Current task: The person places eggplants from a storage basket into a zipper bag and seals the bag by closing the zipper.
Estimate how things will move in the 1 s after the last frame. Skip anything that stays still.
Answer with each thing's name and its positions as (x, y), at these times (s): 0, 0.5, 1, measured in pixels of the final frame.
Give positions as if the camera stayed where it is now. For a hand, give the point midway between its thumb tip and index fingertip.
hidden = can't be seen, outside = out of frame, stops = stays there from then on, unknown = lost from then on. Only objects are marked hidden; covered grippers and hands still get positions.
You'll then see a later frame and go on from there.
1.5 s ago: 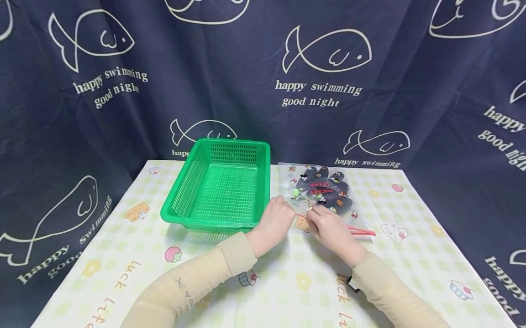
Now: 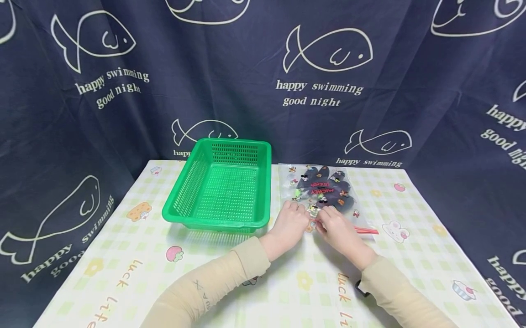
right hand: (323, 223) (336, 225) (350, 229)

